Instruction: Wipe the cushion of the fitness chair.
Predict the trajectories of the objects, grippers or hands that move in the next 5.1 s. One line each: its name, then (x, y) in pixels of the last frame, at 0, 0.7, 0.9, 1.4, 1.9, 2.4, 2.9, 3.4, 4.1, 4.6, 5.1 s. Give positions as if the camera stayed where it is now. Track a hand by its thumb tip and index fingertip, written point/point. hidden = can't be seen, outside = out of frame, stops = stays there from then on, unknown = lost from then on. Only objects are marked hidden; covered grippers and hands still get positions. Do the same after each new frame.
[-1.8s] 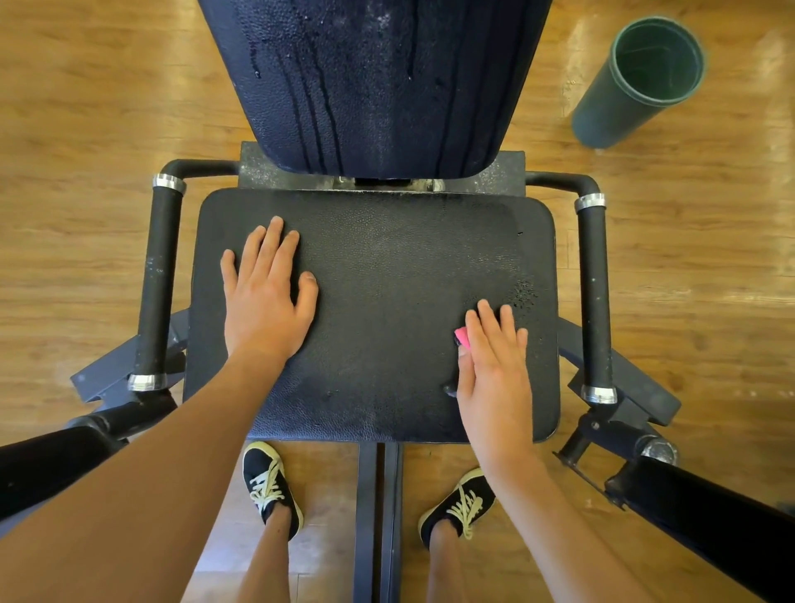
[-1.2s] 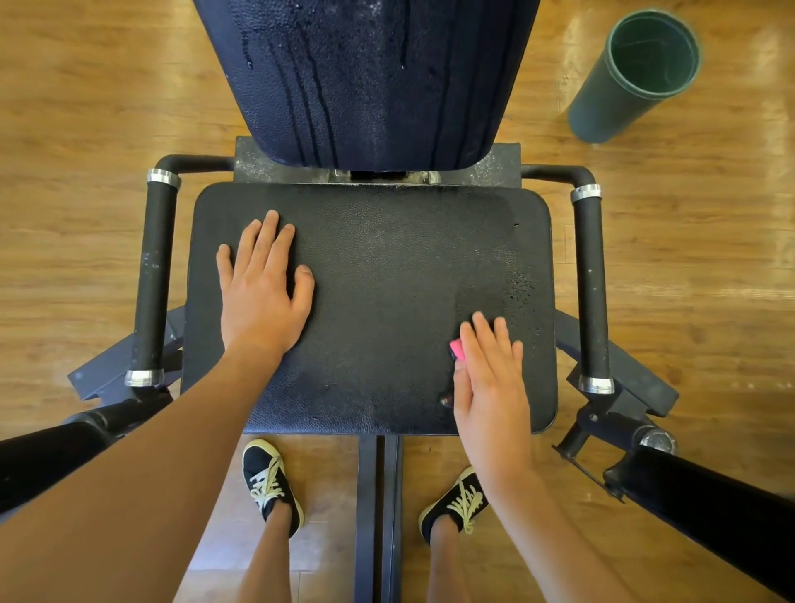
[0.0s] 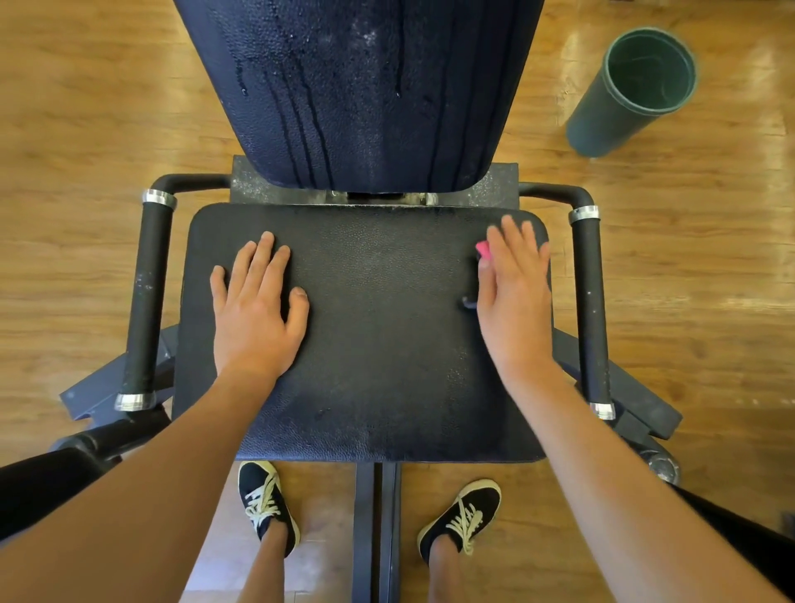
pink and black cleaning cloth: (484, 251) (476, 261) (473, 238) (474, 254) (474, 226) (473, 283) (470, 298) (466, 308) (458, 333) (453, 376) (451, 397)
right hand: (492, 259)/(496, 231) (484, 271)/(486, 240) (483, 245)/(483, 219) (482, 267)/(484, 231) (485, 232)/(485, 204) (482, 289)/(486, 257) (474, 306)/(482, 276) (473, 315)/(477, 286) (465, 348)/(471, 311) (463, 385)/(466, 352) (464, 404)/(463, 373)

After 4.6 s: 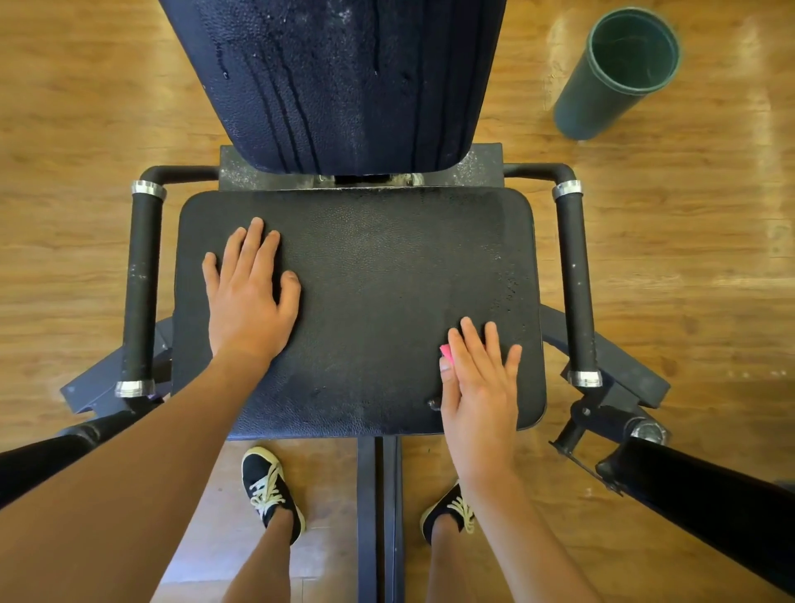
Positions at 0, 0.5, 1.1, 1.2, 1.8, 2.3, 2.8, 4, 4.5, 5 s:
pink and black cleaning cloth: (446, 354) (445, 374) (480, 213) (474, 195) (472, 209) (470, 206) (470, 253) (469, 270) (471, 301) (477, 368)
right hand: (455, 362)/(458, 330) (457, 380)/(455, 351) (487, 215)/(488, 194) (483, 199)/(483, 182) (475, 221)/(480, 186) (475, 207)/(479, 182) (479, 266)/(483, 224) (474, 301)/(480, 241) (473, 329)/(482, 274) (481, 399)/(486, 337)

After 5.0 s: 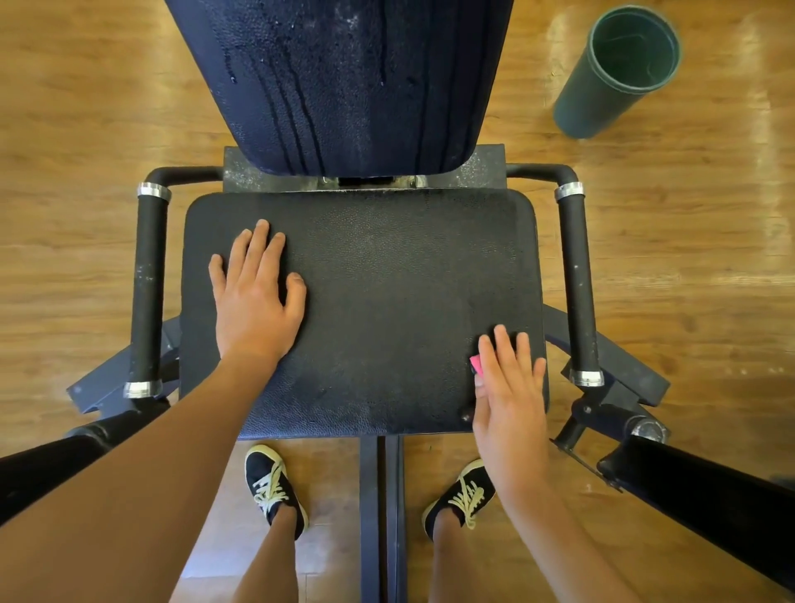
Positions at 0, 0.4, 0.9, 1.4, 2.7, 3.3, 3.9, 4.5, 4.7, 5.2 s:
pink and black cleaning cloth: (477, 366) (471, 336) (472, 367) (495, 195) (485, 264) (485, 245) (488, 269) (486, 322) (484, 306) (488, 361)
right hand: (481, 396)/(487, 335) (475, 366)/(485, 308) (478, 392)/(484, 337) (504, 202)/(508, 169) (495, 279)/(498, 231) (495, 261)/(500, 215) (496, 282)/(504, 240) (487, 352)/(498, 291) (487, 337)/(497, 277) (496, 381)/(498, 332)

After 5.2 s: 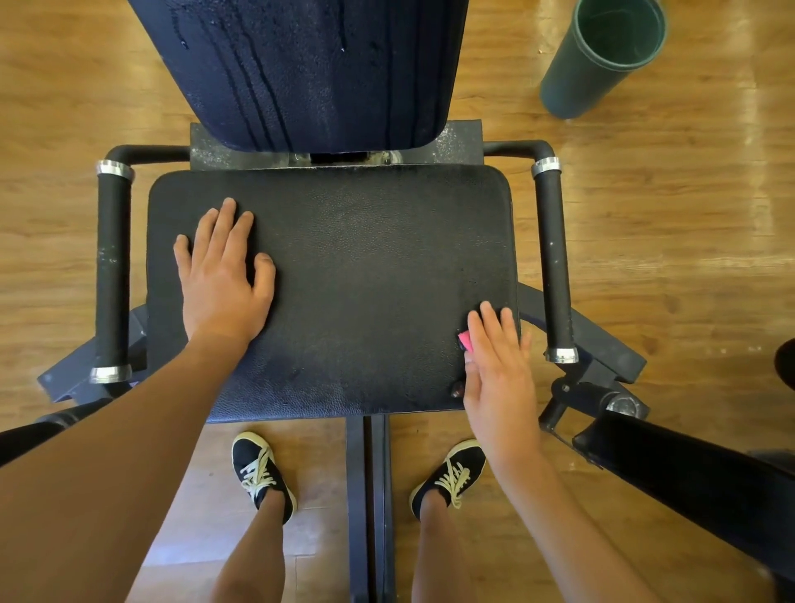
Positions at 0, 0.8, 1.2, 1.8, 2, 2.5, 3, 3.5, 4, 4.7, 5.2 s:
pink and black cleaning cloth: (466, 341) (466, 358) (484, 241) (475, 178) (476, 211) (477, 174) (483, 211) (484, 241) (483, 200) (487, 258) (490, 305)
right hand: (474, 360)/(476, 311) (472, 369)/(478, 329) (491, 248)/(497, 219) (485, 188)/(486, 151) (486, 222)/(487, 183) (487, 182)/(486, 152) (491, 216)/(491, 184) (493, 250)/(496, 212) (491, 212)/(491, 177) (494, 271)/(500, 231) (495, 316)/(501, 275)

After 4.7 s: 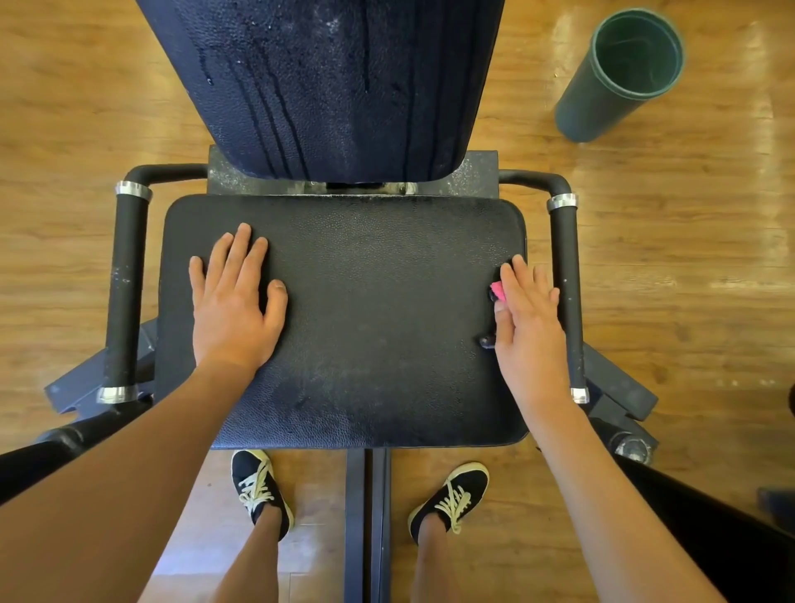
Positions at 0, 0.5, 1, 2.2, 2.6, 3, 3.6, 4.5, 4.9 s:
pink and black cleaning cloth: (498, 292) (500, 340) (496, 362) (499, 374) (496, 369) (454, 389) (436, 391) (431, 401) (375, 400)
right hand: (505, 307)/(513, 267) (505, 352)/(512, 311) (499, 378)/(509, 333) (502, 387)/(514, 350) (497, 382)/(508, 348) (460, 402)/(468, 367) (443, 406)/(453, 368) (429, 411)/(444, 379) (381, 414)/(389, 377)

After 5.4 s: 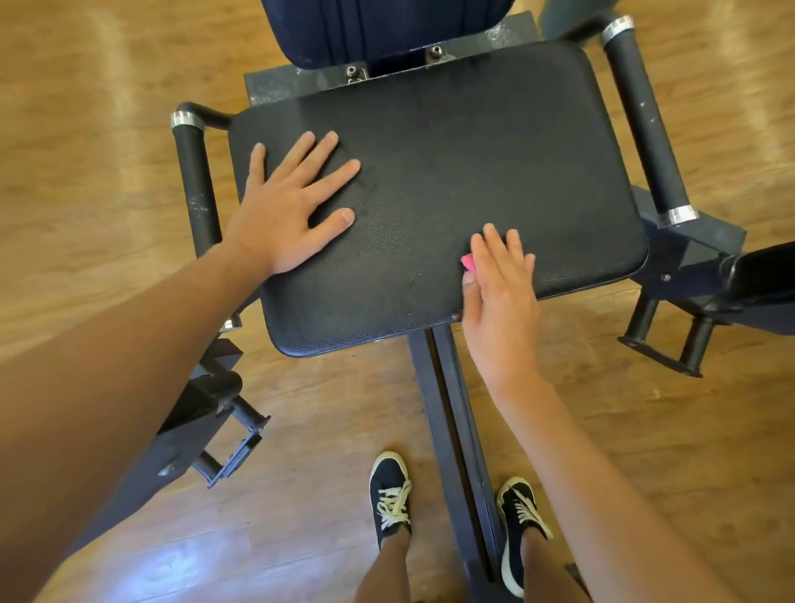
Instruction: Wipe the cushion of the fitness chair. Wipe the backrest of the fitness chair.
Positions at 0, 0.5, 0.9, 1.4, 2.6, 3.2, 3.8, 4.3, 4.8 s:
pink and black cleaning cloth: (470, 264) (452, 271) (392, 296) (349, 299) (318, 315) (341, 307) (442, 11) outside hidden
left hand: (348, 208)/(351, 160) (347, 205)/(347, 160) (346, 205)/(347, 159) (346, 205)/(346, 159) (346, 205)/(346, 160) (340, 200)/(346, 165) (341, 21)/outside outside unknown
right hand: (475, 277)/(479, 240) (461, 287)/(465, 247) (411, 310)/(409, 267) (359, 309)/(361, 273) (327, 339)/(327, 286) (359, 310)/(351, 283) (460, 24)/outside outside unknown

